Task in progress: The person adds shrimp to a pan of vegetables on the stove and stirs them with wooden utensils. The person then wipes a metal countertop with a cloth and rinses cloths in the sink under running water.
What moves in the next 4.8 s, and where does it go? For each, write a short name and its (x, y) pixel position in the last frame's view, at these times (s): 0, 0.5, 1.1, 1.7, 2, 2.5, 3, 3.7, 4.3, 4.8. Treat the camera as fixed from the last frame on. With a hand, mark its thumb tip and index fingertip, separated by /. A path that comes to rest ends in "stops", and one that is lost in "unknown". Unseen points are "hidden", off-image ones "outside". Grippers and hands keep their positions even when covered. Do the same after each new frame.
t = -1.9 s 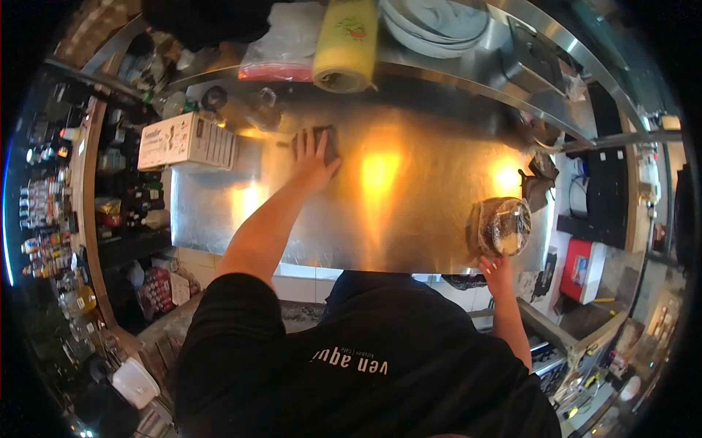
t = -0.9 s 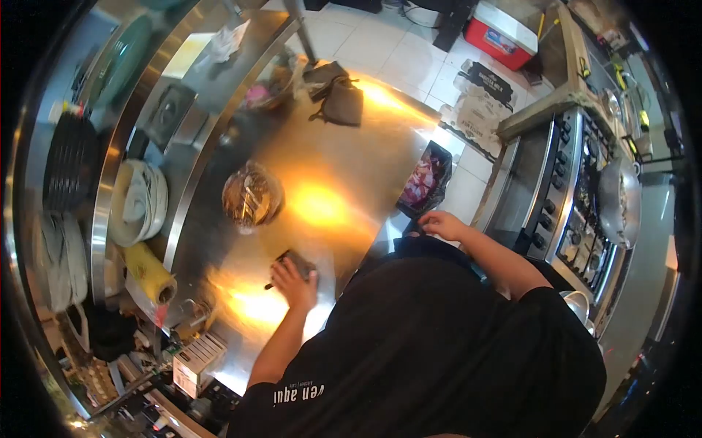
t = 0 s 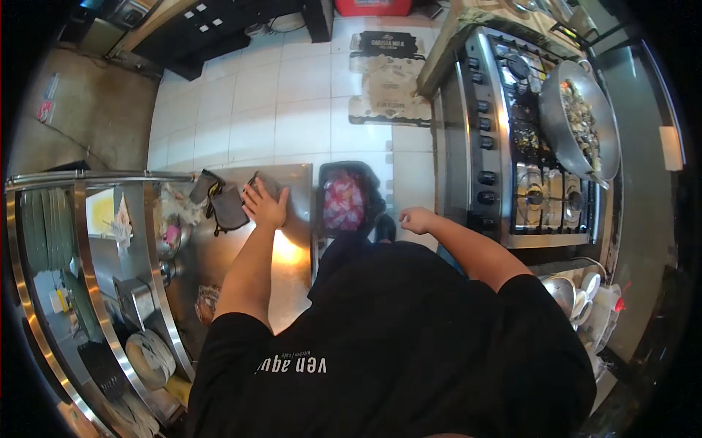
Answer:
gray and yellow cloth: (264, 192) (262, 186) (191, 187) (227, 193) (263, 141) outside outside outside outside hidden
left hand: (287, 189)/(255, 179) (283, 186)/(252, 175) (214, 192)/(195, 181) (238, 197)/(238, 189) (257, 156)/(255, 143) (336, 8)/outside outside outside outside outside
right hand: (402, 228)/(401, 221) (411, 202)/(411, 196) (411, 146)/(411, 145) (439, 139)/(438, 141) (414, 111)/(415, 115) (399, 36)/(400, 39) (419, 43)/(420, 50) (416, 61)/(412, 66) (403, 83)/(401, 85) (398, 39)/(397, 44)

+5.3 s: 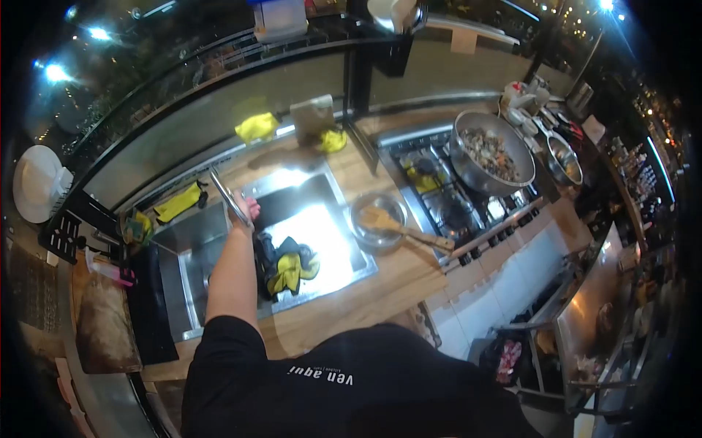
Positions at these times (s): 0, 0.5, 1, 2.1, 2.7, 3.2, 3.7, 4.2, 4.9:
gray and yellow cloth: (290, 269) (290, 269) (290, 269) (253, 246) (256, 249) (267, 252) (265, 247) (280, 246) (278, 249)
pink spray bottle: (111, 270) (111, 270) (111, 270) (124, 321) (189, 337) (241, 348) (246, 353) (248, 358) (248, 362)
left hand: (235, 190)/(248, 196) (261, 219)/(268, 229) (196, 269)/(189, 262) (112, 311)/(109, 314) (178, 324)/(172, 313) (244, 317)/(239, 316) (246, 325)/(245, 325) (243, 325)/(244, 332) (246, 334)/(247, 339)
right hand: (440, 360)/(439, 359) (367, 297)/(363, 295) (245, 226)/(248, 233) (240, 235)/(251, 229) (244, 226)/(250, 232) (249, 222)/(248, 220) (249, 224)/(250, 220) (255, 217)/(260, 210) (258, 212)/(257, 207)

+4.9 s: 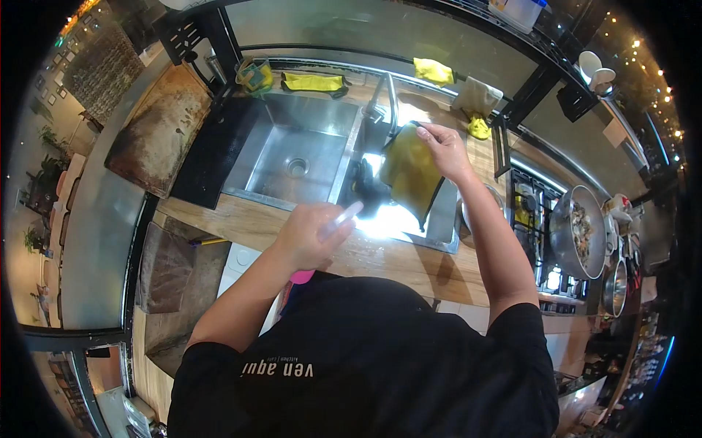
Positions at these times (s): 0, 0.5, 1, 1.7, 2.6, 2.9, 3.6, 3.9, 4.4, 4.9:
gray and yellow cloth: hidden hidden hidden hidden (376, 163) (368, 155) (378, 160) (371, 168) (399, 187) (361, 164)
gray and yellow cloth: (412, 173) (390, 150) (312, 117) (287, 147) (307, 181) stops
pink spray bottle: (318, 250) (283, 258) (225, 227) (205, 221) (205, 209) (201, 210) (197, 220) (195, 222) (202, 222) (215, 222)
left hand: (352, 220)/(340, 227) (317, 230)/(310, 232) (244, 205)/(245, 215) (223, 204)/(226, 213) (221, 199)/(224, 202) (220, 199)/(224, 201) (222, 207)/(225, 204) (222, 208)/(224, 207) (232, 211)/(234, 207) (252, 212)/(261, 201)
right hand: (418, 131)/(415, 127) (393, 109)/(391, 103) (293, 76)/(304, 75) (267, 115)/(273, 114) (373, 154)/(377, 149) (363, 140)/(373, 133) (390, 126)/(391, 135) (384, 144)/(385, 142) (409, 181)/(400, 171) (390, 167)/(375, 130)

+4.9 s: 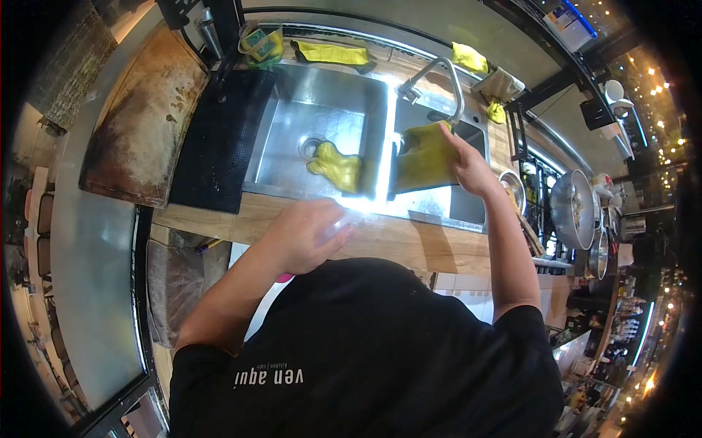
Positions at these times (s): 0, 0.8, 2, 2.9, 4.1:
gray and yellow cloth: (426, 158) (436, 166) (413, 113) (348, 148) (334, 168)
pink spray bottle: (304, 254) (298, 256) (285, 262) (267, 262) (303, 243)
left hand: (350, 233)/(349, 215) (337, 224)/(330, 220) (321, 229)/(314, 226) (285, 217)/(283, 220) (338, 217)/(333, 204)
right hand: (455, 163)/(442, 124) (471, 166)/(443, 124) (458, 122)/(418, 64) (384, 127)/(363, 106) (438, 140)/(441, 139)

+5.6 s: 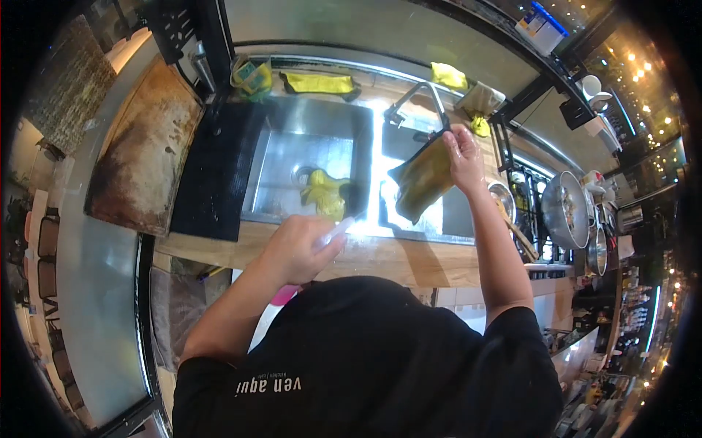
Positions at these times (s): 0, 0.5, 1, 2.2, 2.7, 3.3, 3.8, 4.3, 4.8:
gray and yellow cloth: (423, 178) (420, 175) (378, 200) (401, 192) (412, 191) (411, 163) (317, 192) stops
gray and yellow cloth: (320, 83) (320, 83) (320, 83) (320, 83) (320, 83) (320, 83) (320, 83) (316, 80) (398, 161)
pink spray bottle: (303, 268) (298, 277) (306, 270) (325, 264) (317, 265) (282, 255) (274, 268) (269, 280) (301, 268)
left hand: (343, 239)/(334, 237) (341, 242)/(326, 244) (348, 242)/(333, 245) (351, 244)/(342, 246) (340, 252)/(332, 254) (294, 241)/(295, 236) (286, 246)/(285, 239) (282, 253)/(280, 251) (320, 245)/(319, 242)
right hand: (443, 135)/(445, 135) (447, 129)/(448, 129) (402, 185)/(393, 181) (433, 165)/(426, 169) (429, 162)/(423, 168) (422, 119)/(409, 118) (335, 104)/(340, 92) (341, 83)/(343, 82) (421, 137)/(416, 139)

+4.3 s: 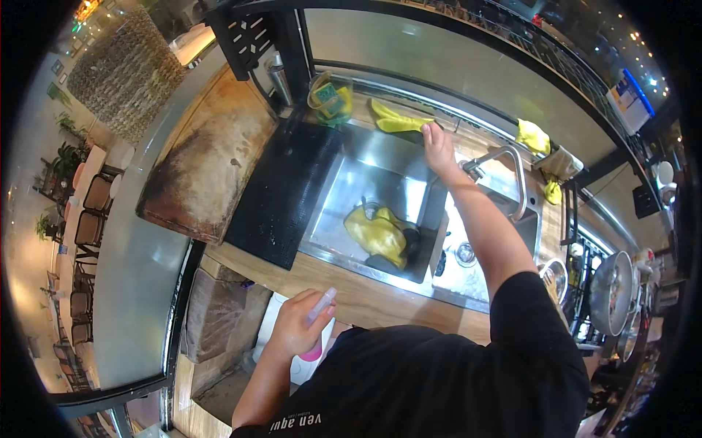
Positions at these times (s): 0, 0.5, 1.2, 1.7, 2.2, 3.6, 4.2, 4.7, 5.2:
gray and yellow cloth: (440, 263) (440, 263) (440, 263) (440, 263) (440, 263) hidden hidden hidden (454, 247)
gray and yellow cloth: (399, 119) (467, 225) (489, 243) (519, 252) (519, 261) (522, 260) (515, 276) (503, 257) (432, 266)
pink spray bottle: (314, 331) (347, 328) (451, 328) (447, 343) (447, 341) (441, 357) (424, 362) (404, 373) (389, 366)
left hand: (332, 309)/(331, 305) (371, 311)/(370, 306) (490, 299)/(475, 299) (486, 308)/(472, 308) (485, 307)/(469, 310) (479, 335)/(470, 330) (469, 338)/(452, 336) (441, 336)/(429, 333) (407, 326)/(397, 321)
right hand: (425, 130)/(426, 127) (495, 206)/(490, 206) (523, 215)/(517, 212) (528, 223)/(523, 214) (533, 226)/(527, 221) (531, 238)/(522, 234) (537, 240)/(530, 231) (541, 203)/(528, 181) (449, 240)/(449, 240)

